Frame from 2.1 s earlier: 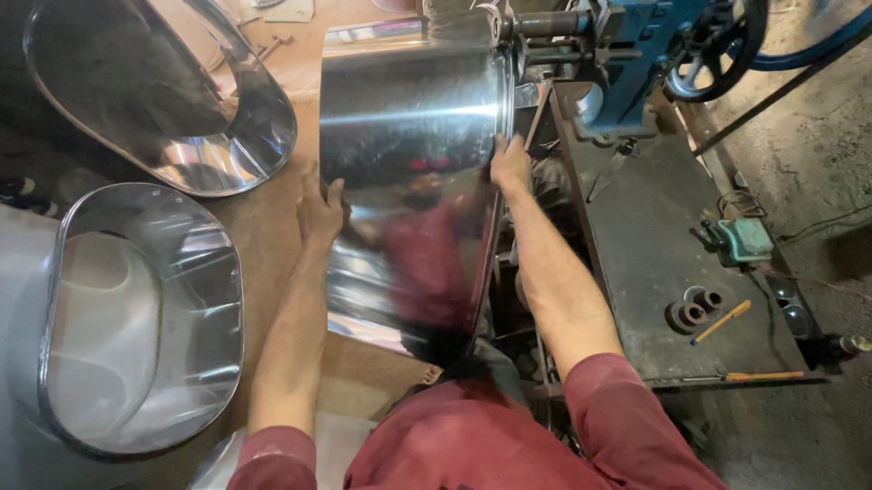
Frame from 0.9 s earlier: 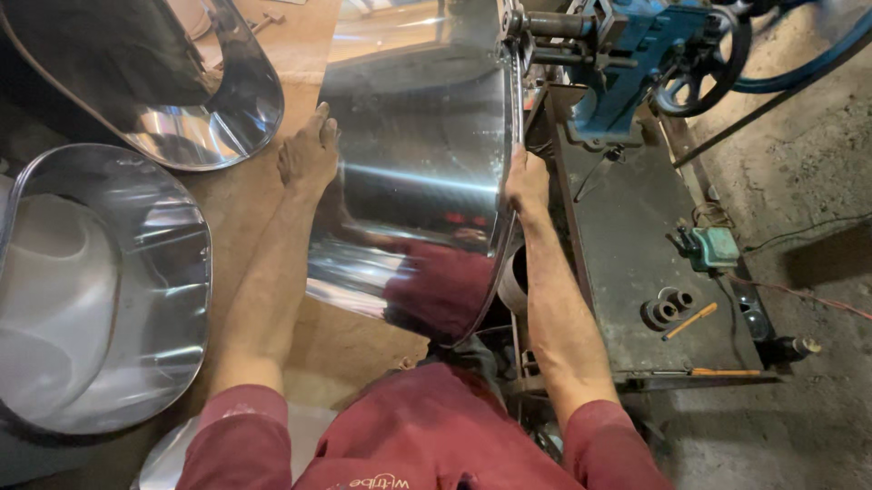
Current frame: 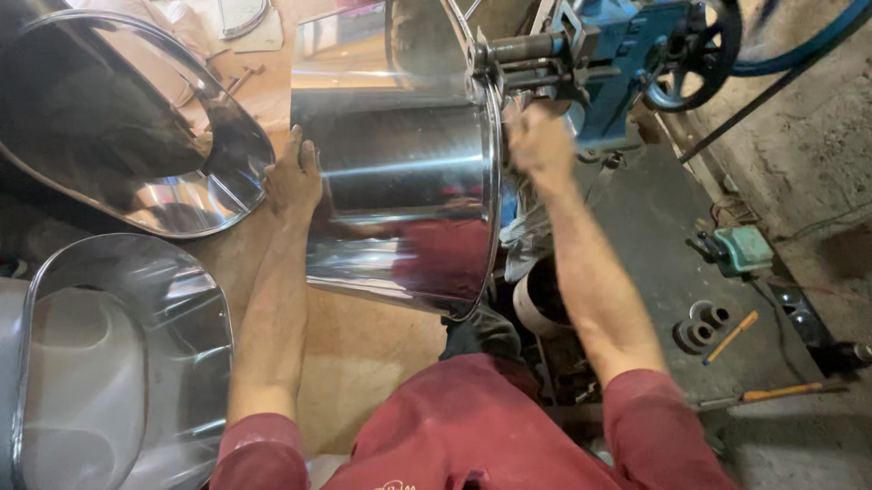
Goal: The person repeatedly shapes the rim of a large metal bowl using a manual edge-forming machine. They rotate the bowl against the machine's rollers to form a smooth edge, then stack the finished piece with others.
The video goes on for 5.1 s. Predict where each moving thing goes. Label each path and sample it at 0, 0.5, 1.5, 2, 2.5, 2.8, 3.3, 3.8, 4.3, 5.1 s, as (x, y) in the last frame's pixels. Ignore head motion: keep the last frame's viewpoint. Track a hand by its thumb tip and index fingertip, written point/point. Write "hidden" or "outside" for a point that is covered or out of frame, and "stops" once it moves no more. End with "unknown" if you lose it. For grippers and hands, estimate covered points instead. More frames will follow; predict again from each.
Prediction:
shiny oval steel tub shell: (398, 163) (401, 158) (401, 173) (399, 179) (402, 171) (403, 177) (401, 202) (401, 229) (398, 219) (396, 166)
left hand: (311, 140)/(299, 122) (323, 127)/(307, 107) (333, 275)/(327, 266) (333, 249)/(323, 248) (328, 206)/(317, 220) (325, 185)/(307, 183) (326, 205)/(296, 175) (320, 188)/(307, 167) (313, 186)/(299, 167) (312, 163)/(297, 140)
right hand: (510, 108)/(524, 128) outside outside/(639, 3) outside/(615, 1) outside outside (522, 29)/outside (484, 201)/(497, 168) (484, 182)/(493, 153) (484, 166)/(497, 136)

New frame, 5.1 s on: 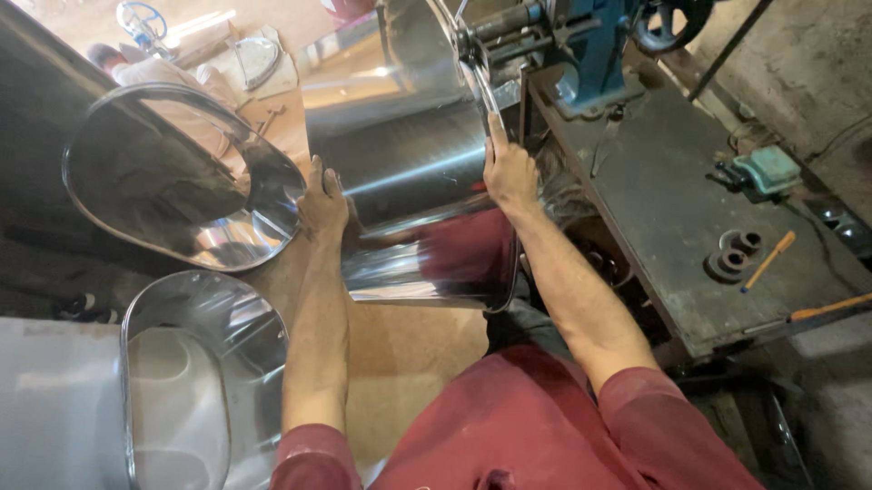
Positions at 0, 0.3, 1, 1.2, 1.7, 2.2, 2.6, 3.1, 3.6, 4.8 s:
shiny oval steel tub shell: (406, 157) (404, 144) (408, 158) (413, 167) (409, 164) (409, 164) (410, 173) (411, 176) (417, 204) (412, 192)
left hand: (332, 167)/(316, 151) (333, 156)/(320, 141) (337, 146)/(321, 133) (336, 157)/(318, 140) (344, 217)/(345, 234) (376, 265)/(368, 260) (374, 251)/(365, 255) (374, 247)/(367, 244) (401, 357)/(381, 344) (341, 275)/(334, 275)
right hand: (486, 141)/(494, 110) (485, 134)/(489, 103) (486, 132)/(491, 102) (486, 138)/(491, 109) (482, 120)/(488, 99) (474, 138)/(478, 119) (479, 128)/(482, 110) (474, 140)/(475, 113) (479, 153)/(481, 124) (493, 168)/(498, 144)

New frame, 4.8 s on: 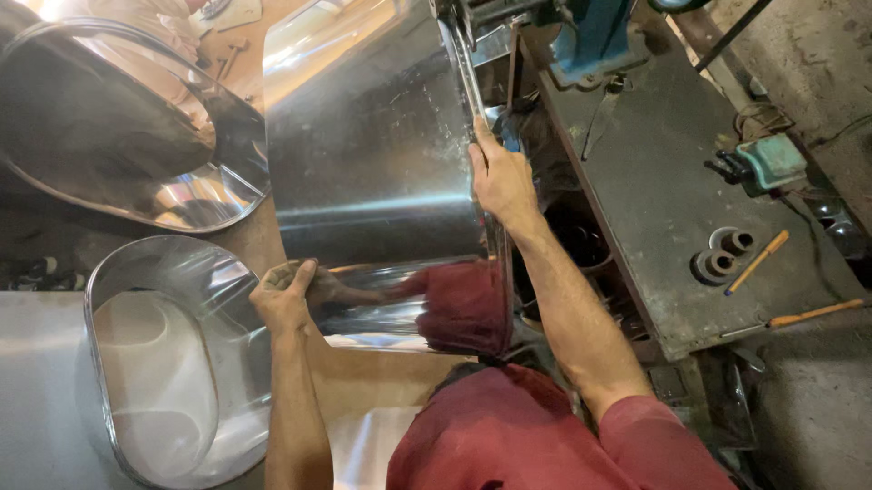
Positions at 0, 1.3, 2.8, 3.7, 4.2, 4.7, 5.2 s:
shiny oval steel tub shell: (384, 177) (383, 120) (392, 149) (376, 136) (377, 169) (393, 211) (391, 195)
left hand: (309, 266)/(302, 265) (346, 266)/(340, 259) (345, 254)/(334, 251) (322, 168)/(307, 190) (315, 135)/(277, 106) (319, 174)/(283, 150) (308, 208)/(278, 185)
right hand: (474, 152)/(481, 123) outside outside outside (445, 77)/(453, 25) (472, 160)/(466, 124) (474, 161)/(466, 123)

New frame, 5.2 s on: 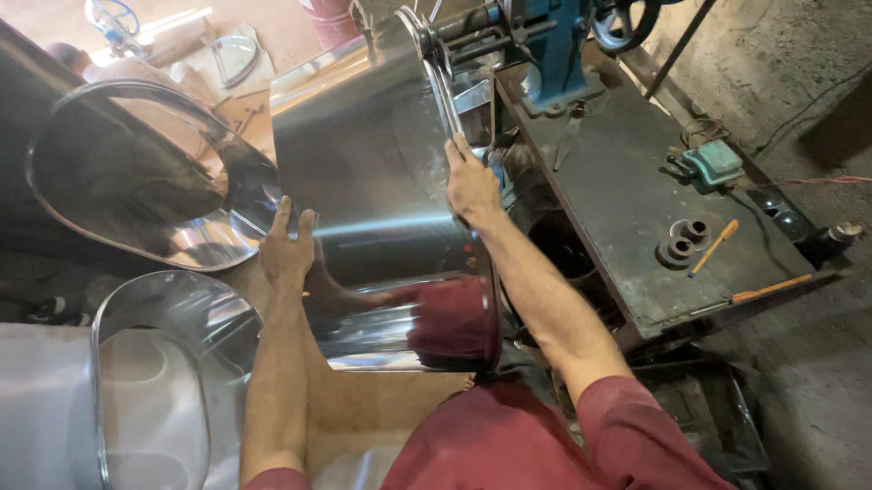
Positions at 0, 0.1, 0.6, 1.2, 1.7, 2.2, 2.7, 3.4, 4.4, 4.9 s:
shiny oval steel tub shell: (384, 204) (383, 207) (381, 178) (375, 146) (372, 141) (372, 165) (377, 171) (374, 169) (377, 185) (384, 207)
left hand: (310, 215)/(285, 198) (306, 212)/(281, 196) (305, 211)/(281, 192) (305, 196)/(303, 213) (303, 178)/(304, 195) (341, 251)/(333, 245) (336, 263)/(327, 261) (323, 221)/(314, 233) (342, 251)/(330, 254) (374, 343)/(364, 331)
right hand: (457, 171)/(449, 141) (455, 160)/(447, 131) (455, 139)/(450, 115) (450, 133)/(463, 113) (440, 112)/(448, 134) (446, 108)/(450, 131) (451, 99)/(457, 124) (422, 117)/(455, 135) (436, 138)/(447, 144) (450, 168)/(462, 183)

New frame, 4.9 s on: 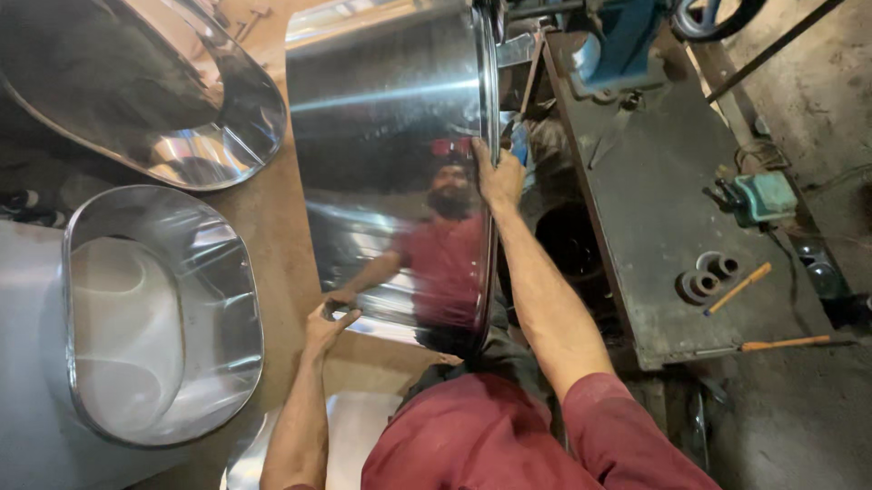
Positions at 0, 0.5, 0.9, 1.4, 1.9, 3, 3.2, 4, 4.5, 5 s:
shiny oval steel tub shell: (395, 170) (396, 191) (396, 174) (393, 132) (398, 112) (386, 118) (389, 121) (394, 132) stops
left hand: (362, 310)/(354, 296) (343, 318)/(333, 311) (339, 278)/(327, 276) (334, 218)/(317, 213) (335, 228)/(331, 228) (337, 247)/(327, 239) (341, 246)/(328, 236) (329, 226)/(320, 219) (329, 181)/(321, 188) (335, 149)/(323, 164)
right hand: (476, 142)/(485, 159) (480, 117)/(493, 145) (492, 114)/(502, 139) (479, 74)/(505, 57) (440, 13)/outside (478, 156)/(490, 134) (476, 157)/(493, 126) (666, 180)/(693, 174) (725, 197)/(751, 192) (636, 15)/outside

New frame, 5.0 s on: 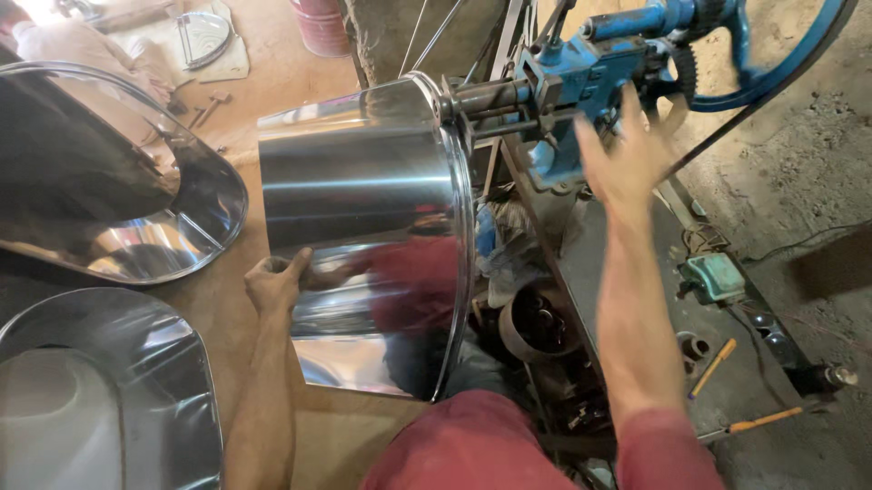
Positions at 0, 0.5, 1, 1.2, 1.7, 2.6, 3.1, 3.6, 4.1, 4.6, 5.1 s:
shiny oval steel tub shell: (365, 234) (361, 219) (372, 205) (372, 205) (360, 223) (365, 208) (371, 212) (372, 219) (366, 218) (284, 235) (237, 183)
black metal crank handle: hidden hidden (568, 29) (574, 27) (518, 26) outside outside outside outside hidden hidden
left hand: (309, 252)/(295, 267) (312, 240)/(260, 216) (431, 136)/(417, 107) (498, 80)/(488, 31) (303, 244)/(294, 258) (308, 224)/(293, 231) (310, 213)/(300, 225) (311, 208)/(294, 226) (302, 202)/(288, 219) (214, 248)/(204, 269) (163, 128)/(171, 151)
right hand: (584, 133)/(631, 94) (539, 12)/(547, 23) (591, 13)/(580, 35) outside/(613, 5) (452, 25)/(452, 21) outside outside outside (476, 183)/(481, 180) (368, 193)/(370, 198) (333, 135)/(331, 139)

